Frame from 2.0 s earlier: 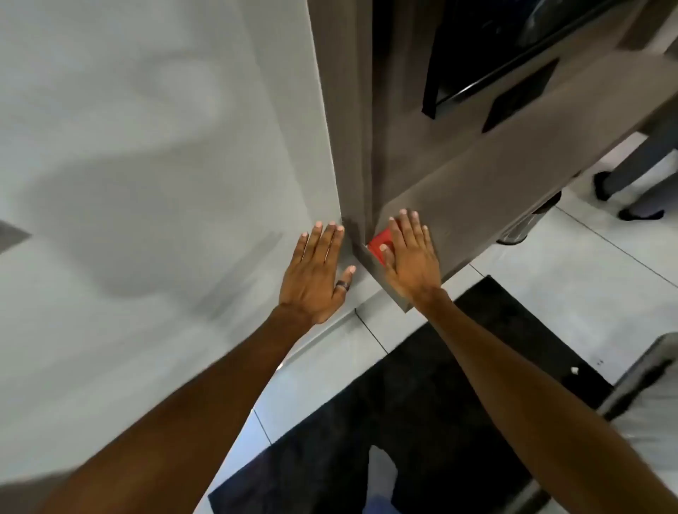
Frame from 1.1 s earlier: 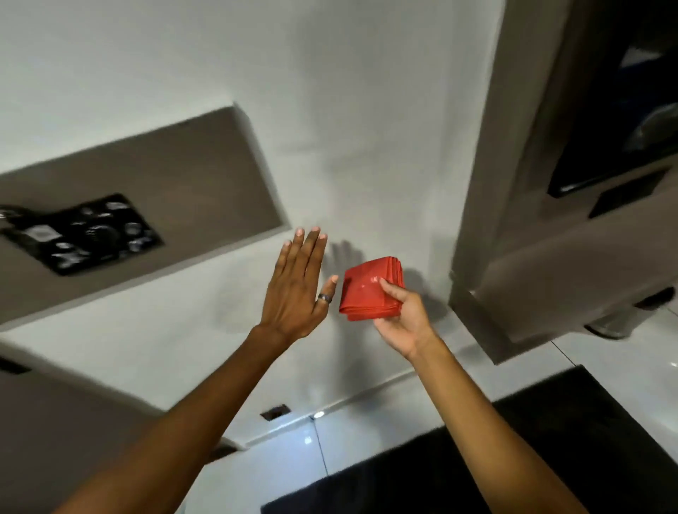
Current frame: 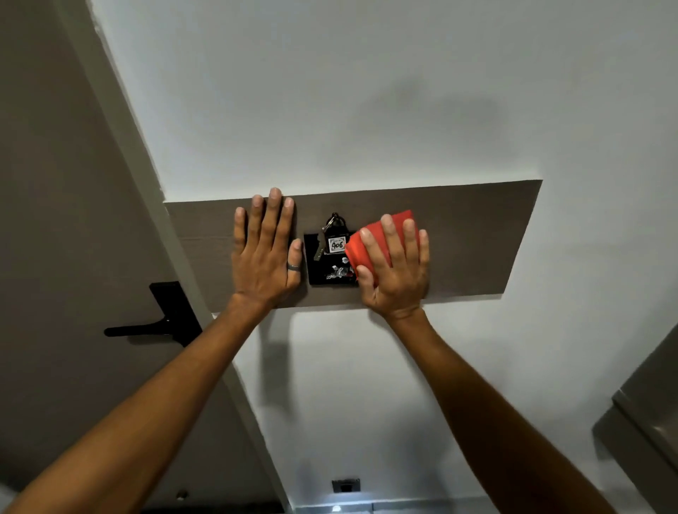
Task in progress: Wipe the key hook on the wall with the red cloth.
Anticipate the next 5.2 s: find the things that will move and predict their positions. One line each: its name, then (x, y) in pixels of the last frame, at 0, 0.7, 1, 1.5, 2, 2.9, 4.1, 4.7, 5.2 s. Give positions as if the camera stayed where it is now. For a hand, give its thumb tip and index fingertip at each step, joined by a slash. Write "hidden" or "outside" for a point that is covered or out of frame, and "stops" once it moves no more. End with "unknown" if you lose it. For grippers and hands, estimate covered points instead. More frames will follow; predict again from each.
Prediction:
folded red cloth: (378, 243) (383, 243) (383, 269) (380, 247) (381, 227) (396, 248) (382, 246) (412, 307) (341, 268)
left hand: (293, 236)/(281, 196) (293, 236)/(279, 197) (291, 237)/(278, 199) (292, 237)/(278, 199) (294, 241)/(276, 202) (293, 244)/(274, 207) stops
right hand: (364, 255)/(370, 221) (366, 244)/(379, 216) (364, 278)/(377, 252) (363, 250)/(373, 223) (363, 234)/(376, 206) (381, 259)/(389, 231) (364, 256)/(366, 231) (443, 292)/(419, 275) (312, 272)/(330, 248)

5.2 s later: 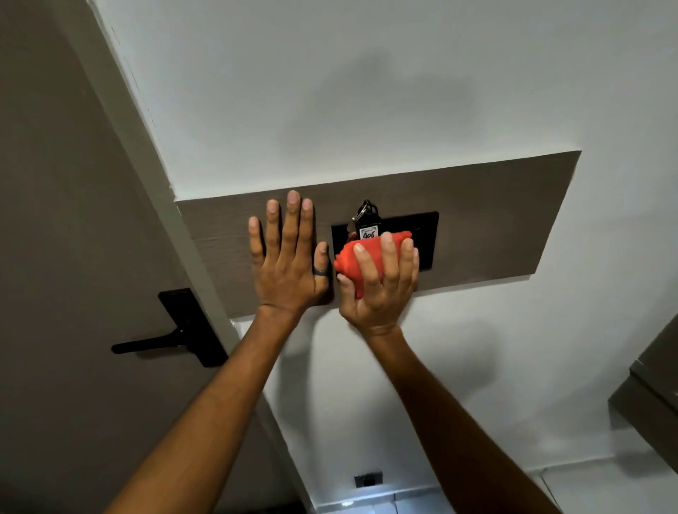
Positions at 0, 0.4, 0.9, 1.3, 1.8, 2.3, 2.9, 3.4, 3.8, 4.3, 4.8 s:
folded red cloth: (373, 260) (365, 260) (383, 259) (381, 255) (399, 249) (405, 253) (417, 240) (420, 232) (429, 237) (424, 269) (418, 226)
right hand: (341, 266)/(361, 239) (340, 271)/(351, 240) (367, 264)/(384, 233) (356, 265)/(361, 235) (373, 249)/(386, 223) (379, 257)/(391, 226) (394, 241)/(392, 213) (393, 243)/(391, 215) (396, 251)/(393, 225) (390, 276)/(394, 250) (392, 230)/(401, 203)

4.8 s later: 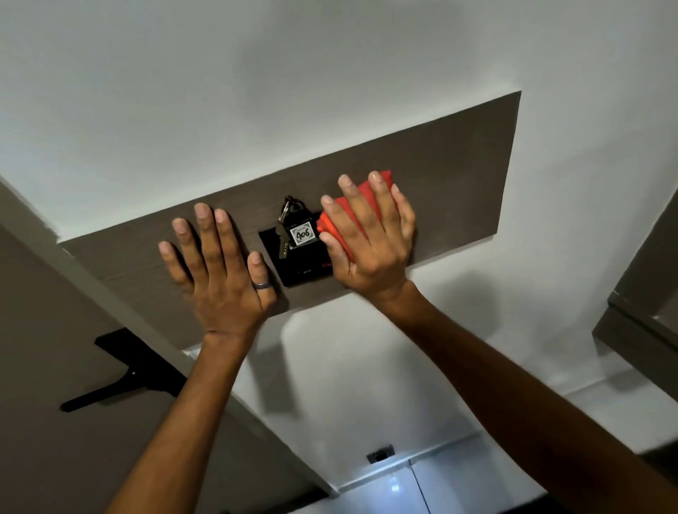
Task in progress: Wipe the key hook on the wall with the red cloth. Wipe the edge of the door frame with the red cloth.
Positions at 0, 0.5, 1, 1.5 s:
folded red cloth: (357, 212) (344, 242) (354, 208) (459, 291)
left hand: (245, 252)/(206, 215) (245, 251)/(208, 210) (247, 251)/(209, 213) (338, 288)/(317, 246)
right hand: (328, 222)/(333, 189) (317, 263)/(316, 226) (322, 215)/(323, 183) (479, 257)/(466, 247)

